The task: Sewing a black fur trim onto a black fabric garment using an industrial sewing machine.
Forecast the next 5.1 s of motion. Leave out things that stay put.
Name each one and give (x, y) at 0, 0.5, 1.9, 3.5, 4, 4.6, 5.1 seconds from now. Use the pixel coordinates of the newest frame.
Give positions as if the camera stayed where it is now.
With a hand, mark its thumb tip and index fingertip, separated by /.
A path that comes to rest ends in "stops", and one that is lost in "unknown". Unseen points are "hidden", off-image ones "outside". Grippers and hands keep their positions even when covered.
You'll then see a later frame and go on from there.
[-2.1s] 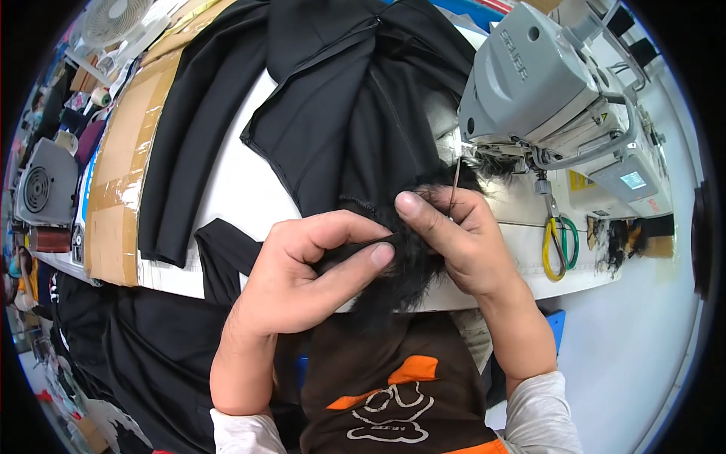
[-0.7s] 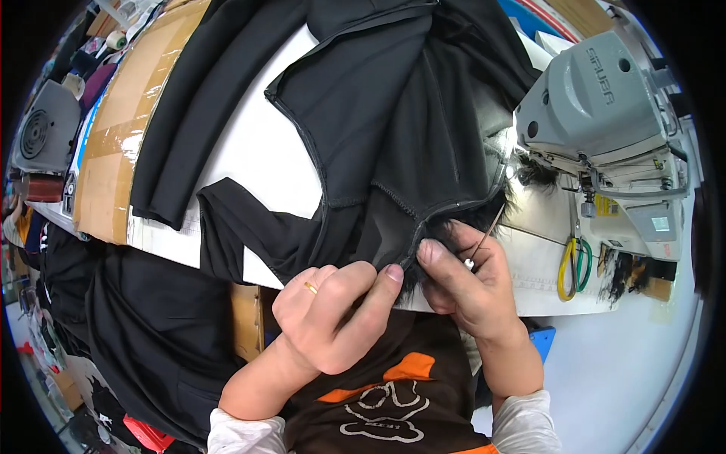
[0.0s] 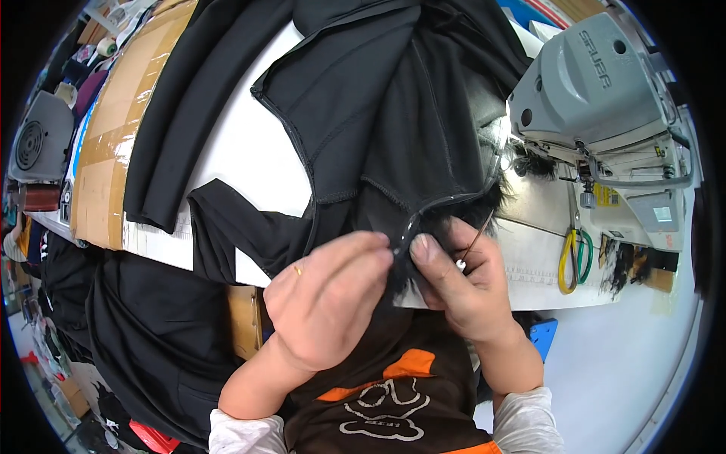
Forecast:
black fabric garment: (369, 113) (376, 104) (369, 99) (375, 99) (373, 75) (374, 68) (372, 64)
black fur trim: (414, 261) (425, 244) (384, 264) (391, 269) (377, 239) (433, 239) (430, 247)
thin metal awl: (474, 244) (495, 291) (436, 282) (450, 288) (423, 264) (482, 145) (482, 183)
left hand: (373, 265)/(379, 244) (362, 237)/(382, 213) (372, 263)/(381, 243) (370, 262)/(391, 233) (362, 212)/(376, 189) (376, 180)/(374, 176) (390, 164)/(382, 167)
right hand: (412, 245)/(408, 244) (430, 296)/(441, 279) (417, 240)/(412, 229) (421, 236)/(422, 229) (393, 261)/(423, 204) (433, 168)/(428, 167) (412, 211)/(415, 166)

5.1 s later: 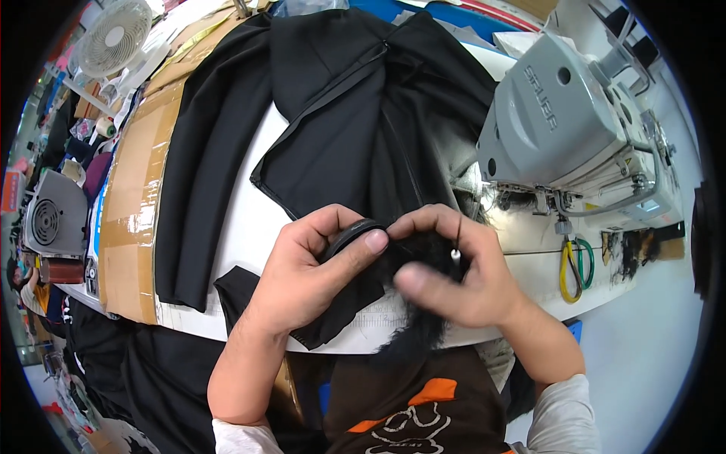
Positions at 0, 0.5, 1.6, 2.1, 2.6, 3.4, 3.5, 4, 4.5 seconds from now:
black fabric garment: (346, 148) (353, 148) (356, 137) (368, 134) (366, 145) (362, 149) stops
black fur trim: (422, 301) (423, 293) (415, 288) (424, 293) (433, 285) (426, 286) (428, 291) (425, 293) (428, 298)
thin metal awl: (458, 238) (483, 227) (429, 206) (442, 206) hidden hidden hidden hidden (517, 340)
scissors with yellow and green handles: (569, 242) (569, 242) (569, 242) (569, 242) (569, 248) (503, 337) (488, 339) (480, 333) (482, 331)
left hand: (378, 235)/(373, 237) (364, 221)/(369, 231) (374, 246)/(374, 243) (371, 233)/(372, 234) (385, 247)/(387, 241) (391, 250)/(391, 246) (394, 250)/(394, 246) (395, 250)/(394, 246) (391, 255)/(395, 248)
right hand: (399, 276)/(398, 235) (410, 244)/(401, 232) (390, 227)/(377, 221) (412, 227)/(405, 218) (573, 260)/(584, 233) (495, 385)/(478, 336) (482, 376)/(464, 331) stops

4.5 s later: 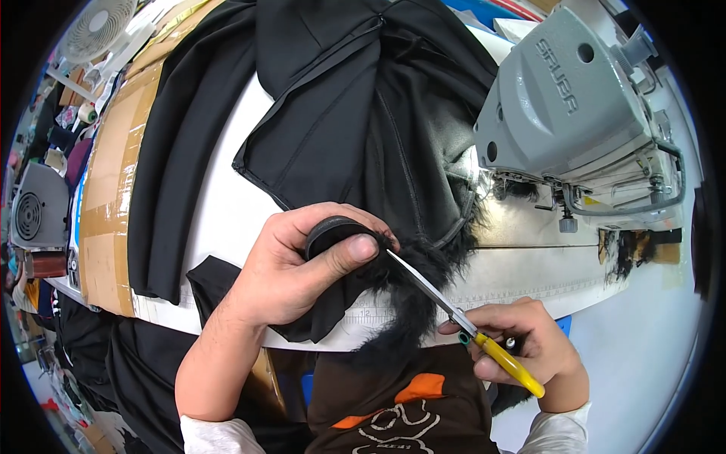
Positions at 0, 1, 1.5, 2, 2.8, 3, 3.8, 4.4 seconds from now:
black fabric garment: (346, 131) (343, 127) (341, 128) (341, 132) (352, 135) (367, 126) (305, 92) (312, 94)
black fur trim: (414, 295) (410, 288) (382, 290) (416, 281) (361, 294) (400, 268) (387, 239) (383, 235)
thin metal awl: (510, 343) (452, 331) (422, 323) (460, 267) (387, 356) (540, 313) hidden hidden
scissors with yellow and green handles: (472, 331) (560, 284) (564, 246) stops
left hand: (373, 247)/(378, 238) (375, 247)/(383, 243) (367, 253)/(378, 247) (380, 243)/(387, 237) (320, 288)/(346, 266) (355, 299)/(357, 278) (318, 273)/(323, 252) (311, 272)/(319, 251)
right hand: (467, 376)/(448, 329) (550, 296)/(563, 268) (388, 315)/(415, 291) (427, 270)/(425, 272) (379, 359)/(394, 321) (529, 315)/(537, 285) unknown

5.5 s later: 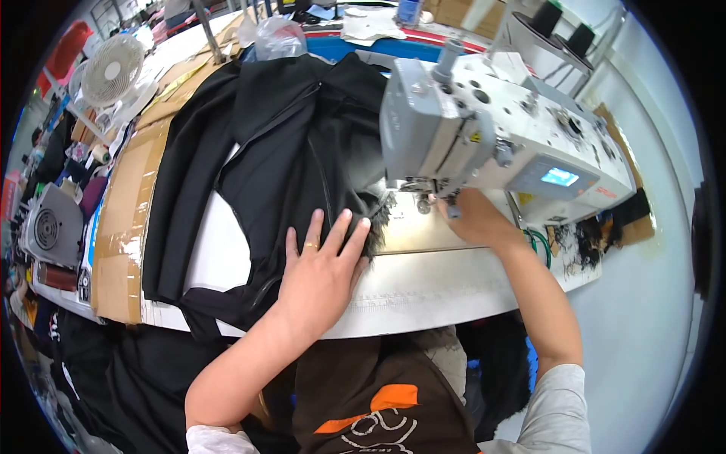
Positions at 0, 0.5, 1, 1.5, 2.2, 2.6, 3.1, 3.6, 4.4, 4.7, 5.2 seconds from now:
black fabric garment: (278, 170) (307, 133) (316, 125) (345, 132) (344, 147) (344, 132) (336, 119) (321, 108) (336, 113) stops
black fur trim: (369, 233) (298, 304) (296, 296) (417, 241) (389, 245) (388, 236) (305, 300) (305, 303) stops
left hand: (359, 260)/(363, 219) (367, 192)/(378, 142) (333, 186)/(346, 165) (366, 249)/(389, 222) (363, 244)/(373, 223) (356, 237)/(367, 218) (368, 231)/(366, 219) (356, 235)/(369, 219) (371, 219)/(374, 208) (372, 221)/(373, 210) (372, 212)/(373, 199)
right hand: (448, 208)/(449, 202) (447, 181)/(448, 176) (500, 252)/(494, 239) (475, 235)/(467, 211) (434, 243)/(408, 235) (441, 231)/(416, 228) (439, 235)/(419, 229) (431, 231)/(414, 221) (455, 244)/(449, 231) (455, 246)/(452, 230) (451, 235)/(448, 229)

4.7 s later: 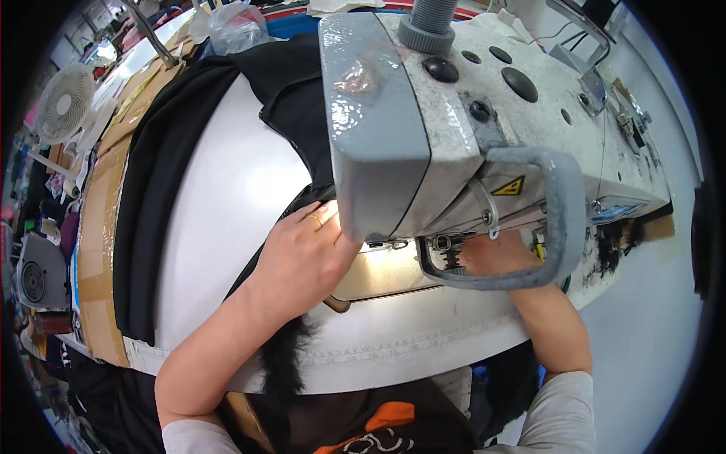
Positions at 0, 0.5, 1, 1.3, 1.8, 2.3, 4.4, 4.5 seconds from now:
black fabric garment: (295, 113) (292, 111) (294, 113) (301, 113) (294, 116) (269, 97) (248, 81) (249, 83)
black fur trim: (286, 352) (284, 352) (283, 349) (286, 353) (279, 364) (345, 338) (289, 364) (292, 363)
left hand: (347, 250)/(347, 238) (345, 241)/(343, 226) (347, 248)/(354, 220) (346, 240)/(353, 211) (316, 247)/(320, 221) (284, 146)/(283, 125) (325, 266)/(335, 244) (326, 270)/(337, 248)
right hand: (456, 257)/(452, 235) (451, 248)/(448, 236) (449, 251)/(438, 233) (451, 244)/(446, 228) (414, 250)/(398, 234) (402, 272)/(385, 267) (429, 248)/(416, 236) (430, 248)/(417, 236)

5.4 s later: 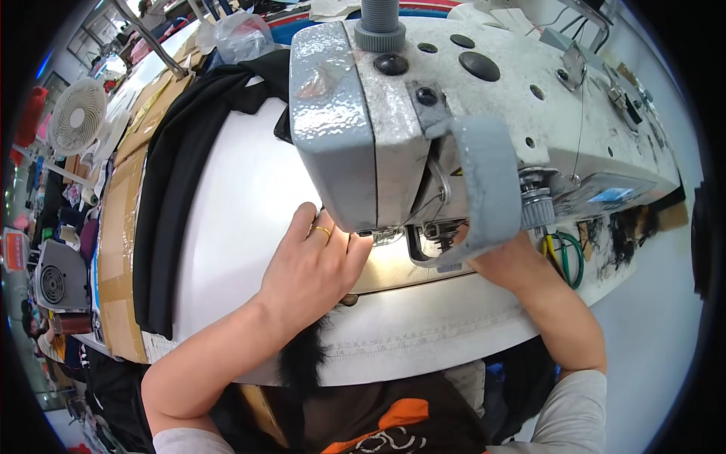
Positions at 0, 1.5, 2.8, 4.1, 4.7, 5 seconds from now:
black fabric garment: (267, 91) (304, 108) (234, 97) (302, 109) (306, 107) (305, 103)
black fur trim: (302, 358) (313, 345) (305, 358) (311, 344) (315, 340) (317, 325)
left hand: (338, 250)/(339, 253) (345, 238)/(350, 223) (338, 264)/(346, 242) (349, 246)/(343, 248) (348, 245)/(347, 239) (357, 221)/(362, 202)
right hand: (459, 240)/(439, 226) (460, 233)/(451, 215) (459, 242)/(443, 231) (472, 229)/(463, 202) (479, 232)/(483, 235) (423, 243)/(428, 217)

